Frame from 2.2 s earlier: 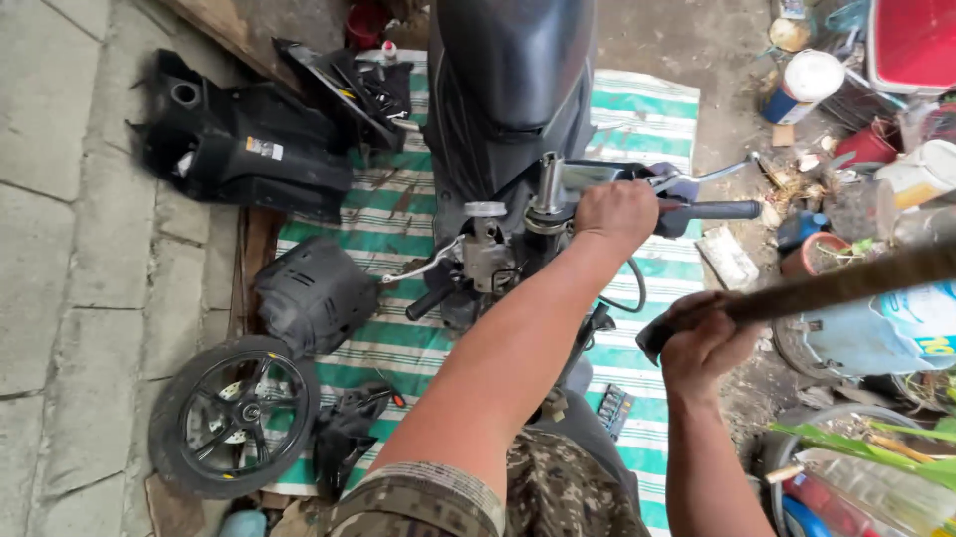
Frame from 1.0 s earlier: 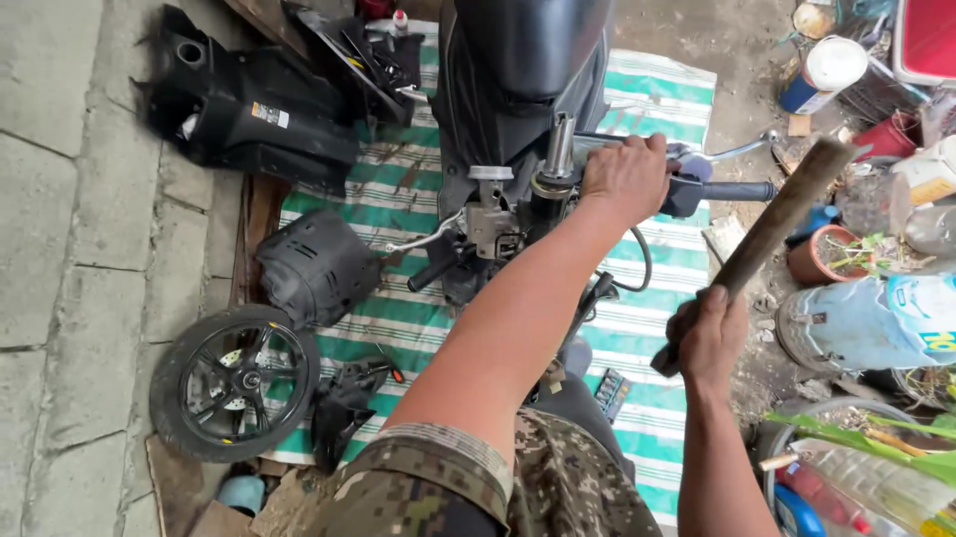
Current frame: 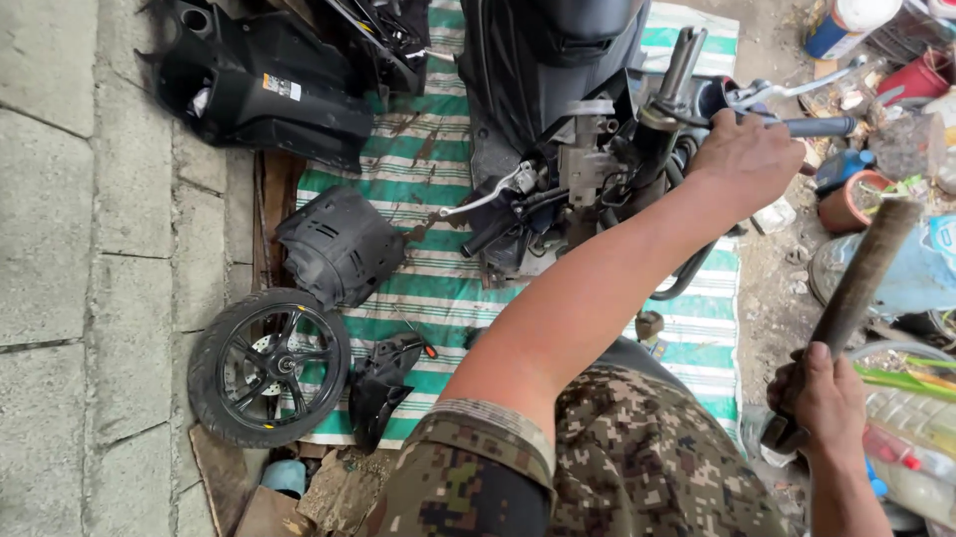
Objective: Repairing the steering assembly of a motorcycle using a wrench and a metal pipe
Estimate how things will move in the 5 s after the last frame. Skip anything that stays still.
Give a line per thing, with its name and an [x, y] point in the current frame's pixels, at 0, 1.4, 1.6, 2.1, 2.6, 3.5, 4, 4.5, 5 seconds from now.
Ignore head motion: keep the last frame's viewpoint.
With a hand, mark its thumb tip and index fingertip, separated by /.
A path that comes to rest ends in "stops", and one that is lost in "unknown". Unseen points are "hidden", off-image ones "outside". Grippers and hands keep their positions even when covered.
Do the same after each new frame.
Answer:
rusty metal pipe with a hammer-like head: [845, 310] [797, 321] [791, 330] [794, 325] [774, 302] [835, 257] [803, 225] [780, 245] [795, 281]
hook wrench with a dark red handle: [732, 134] [729, 242] [723, 240] [724, 176] [711, 154] [737, 139] [726, 135] stops
left hand: [785, 146]/[779, 158] [747, 272]/[783, 277] [747, 267]/[773, 275] [729, 195]/[757, 196] [731, 168]/[755, 177] [793, 143]/[775, 139] [768, 151]/[758, 142] [778, 129]/[763, 138] [772, 122]/[759, 133]
right hand: [817, 343]/[803, 363] [775, 344]/[762, 364] [771, 350]/[759, 372] [776, 340]/[758, 357] [757, 321]/[742, 338] [795, 298]/[785, 307] [768, 261]/[758, 278] [746, 290]/[762, 299] [756, 282]/[747, 280]

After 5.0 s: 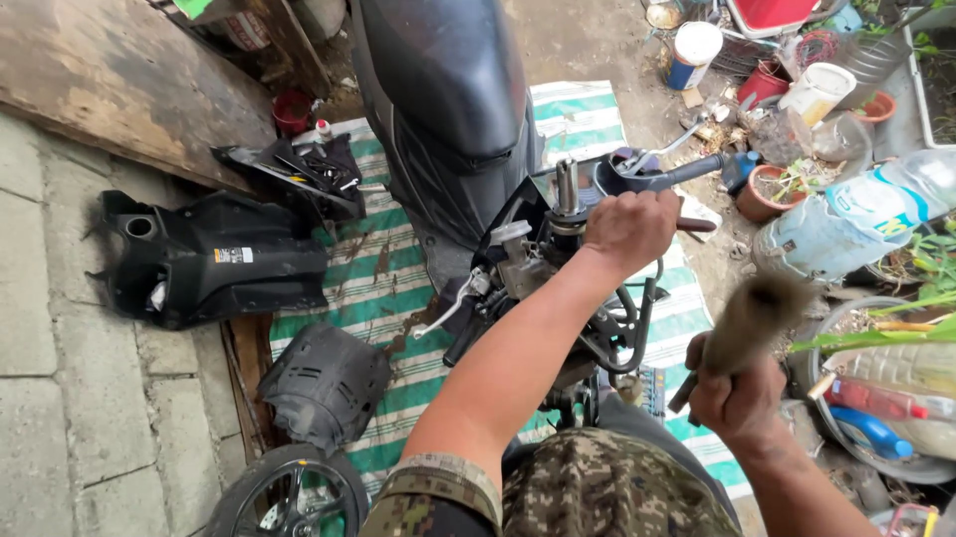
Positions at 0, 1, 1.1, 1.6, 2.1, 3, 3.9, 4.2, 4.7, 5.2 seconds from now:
rusty metal pipe with a hammer-like head: [735, 340] [759, 262] [810, 355] [710, 229] [775, 252] [730, 306] [697, 216] [690, 202] [742, 204] [691, 282]
hook wrench with a dark red handle: [632, 222] [631, 216] [636, 230] [631, 218] [633, 222] [629, 219] [617, 223] [620, 209] [607, 205] [610, 212]
left hand: [662, 211]/[657, 220] [665, 201]/[657, 209] [667, 202]/[657, 210] [657, 203]/[656, 211] [661, 198]/[658, 203] [654, 194]/[652, 198] [645, 180]/[642, 188] [641, 182]/[640, 186] [636, 175]/[635, 183] [632, 170]/[631, 183]
right hand: [705, 351]/[698, 347] [733, 321]/[723, 319] [731, 335]/[723, 331] [709, 282]/[708, 286] [748, 300]/[734, 308] [730, 288]/[711, 288] [704, 242]/[687, 257] [674, 266]/[687, 264] [724, 247]/[695, 276] [715, 240]/[690, 265]

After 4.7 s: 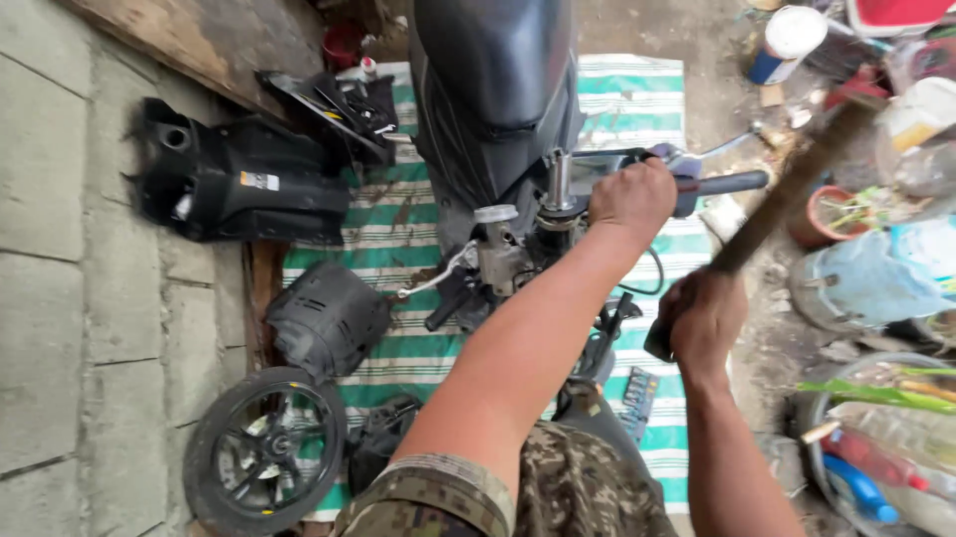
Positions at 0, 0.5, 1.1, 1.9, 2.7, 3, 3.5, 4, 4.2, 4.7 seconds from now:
rusty metal pipe with a hammer-like head: [754, 231] [685, 302] [762, 253] [742, 393] [621, 371] [624, 354] [627, 356] [615, 343] [615, 346] [629, 365]
hook wrench with a dark red handle: [621, 201] [626, 208] [620, 192] [391, 291] [518, 433] [518, 427] [517, 422] [523, 429] [524, 429] [515, 420]
left hand: [659, 175]/[658, 183] [657, 168]/[656, 181] [651, 162]/[646, 173] [439, 276]/[443, 286] [531, 393]/[510, 384] [525, 387]/[511, 383] [529, 381]/[519, 375] [533, 394]/[517, 381] [533, 397]/[516, 381] [520, 379]/[514, 371]
right hand: [722, 275]/[685, 298] [721, 263]/[690, 283] [743, 281]/[702, 308] [701, 418]/[712, 430] [599, 388]/[591, 370] [594, 374]/[590, 372] [598, 387]/[592, 369] [585, 373]/[576, 374] [582, 372]/[582, 372] [599, 390]/[593, 368]

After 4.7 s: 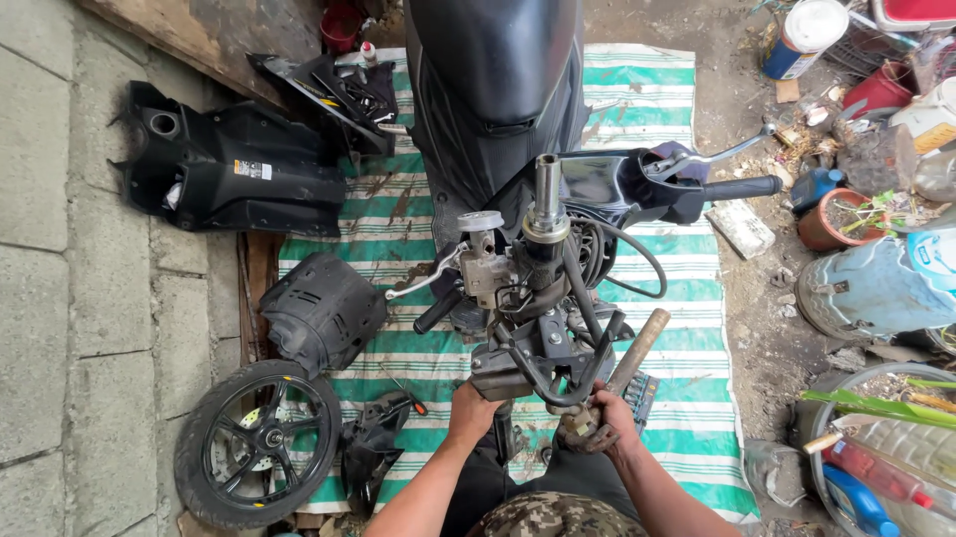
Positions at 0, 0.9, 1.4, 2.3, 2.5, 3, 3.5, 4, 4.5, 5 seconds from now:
rusty metal pipe with a hammer-like head: [623, 373] [737, 439] [764, 476] [746, 441] [739, 437] [748, 403] [740, 305] [675, 237] [681, 236] [721, 242]
hook wrench with a dark red handle: [502, 430] [650, 360] [588, 287] [610, 273] [612, 264] [630, 243] [614, 229] [607, 216] [606, 213] [618, 225]
left hand: [509, 388]/[503, 378] [718, 419]/[689, 392] [651, 318]/[619, 314] [681, 306]/[649, 290] [688, 294]/[660, 277] [716, 243]/[687, 246] [659, 211]/[666, 217] [644, 198]/[628, 201] [636, 202]/[632, 217] [627, 194]/[625, 212]
right hand: [590, 398]/[585, 375] [696, 444]/[699, 436] [717, 463]/[716, 465] [702, 446]/[703, 444] [700, 443]/[699, 439] [706, 429]/[712, 432] [711, 348]/[702, 354] [656, 278]/[663, 272] [663, 279]/[669, 281] [685, 276]/[687, 274]

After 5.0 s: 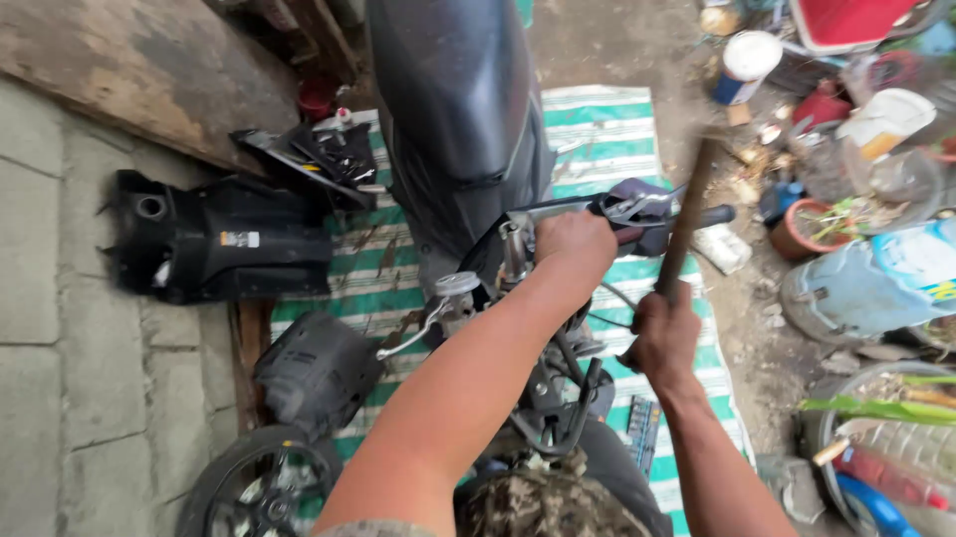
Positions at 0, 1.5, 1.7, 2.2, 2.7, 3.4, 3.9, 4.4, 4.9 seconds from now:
rusty metal pipe with a hammer-like head: [675, 251] [712, 314] [692, 316] [646, 269] [721, 248] [714, 298] [754, 421] [713, 410] [704, 396]
hook wrench with a dark red handle: [580, 245] [573, 220] [571, 216] [564, 231] [558, 241] [559, 233] [575, 296] [573, 289] [577, 270]
left hand: [584, 216]/[585, 232] [600, 237]/[563, 226] [598, 234]/[567, 216] [580, 216]/[586, 226] [576, 217]/[575, 229] [589, 208]/[590, 212] [649, 320]/[612, 305] [639, 308]/[609, 292] [651, 278]/[614, 267]
right hand: [647, 285]/[650, 283] [701, 347]/[685, 350] [680, 356]/[672, 359] [646, 307]/[643, 310] [647, 275]/[646, 276] [700, 336]/[693, 343] [741, 445]/[729, 461] [704, 435]/[698, 455] [691, 423]/[686, 442]

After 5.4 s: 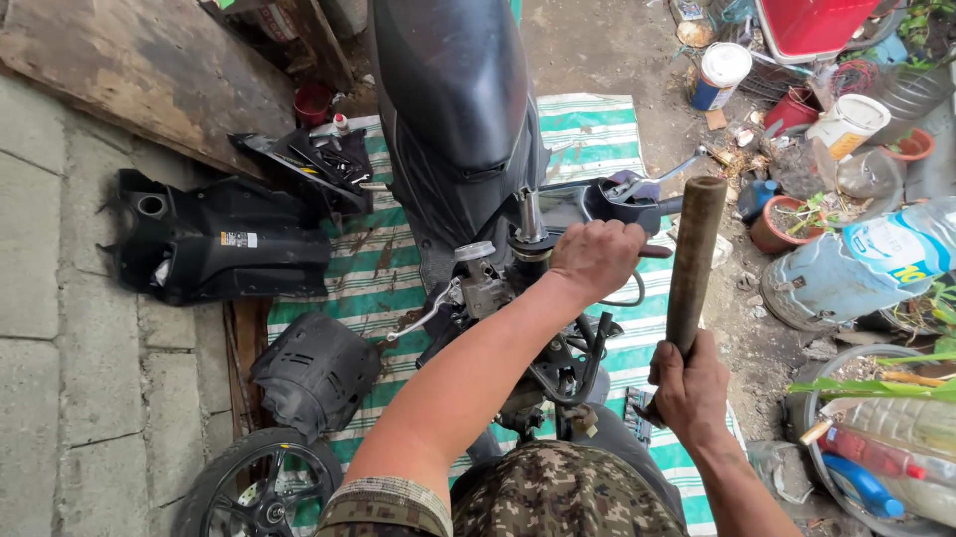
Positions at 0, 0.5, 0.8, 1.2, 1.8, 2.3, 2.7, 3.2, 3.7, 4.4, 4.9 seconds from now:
rusty metal pipe with a hammer-like head: [686, 298] [678, 316] [679, 298] [733, 337] [678, 344] [674, 245] [673, 249] [776, 329] [666, 223] [648, 224] [701, 214]
hook wrench with a dark red handle: [595, 248] [598, 253] [594, 250] [596, 249] [599, 251] [592, 236] [595, 241] [592, 232] [595, 232] [583, 235] [572, 217]
left hand: [626, 244]/[623, 248] [616, 252]/[624, 253] [626, 245]/[624, 248] [624, 241]/[624, 247] [640, 238]/[627, 243] [632, 227]/[627, 238] [627, 218]/[625, 229] [625, 216]/[621, 227] [628, 206]/[624, 215] [612, 201]/[611, 211] [602, 193]/[602, 205]
right hand: [666, 342]/[670, 351] [663, 357]/[667, 364] [657, 333]/[671, 338] [663, 367]/[677, 361] [657, 323]/[669, 323] [658, 305]/[672, 307] [662, 289]/[671, 294] [676, 325]/[662, 346] [641, 288]/[649, 289] [656, 238]/[656, 243] [675, 262]/[670, 269]

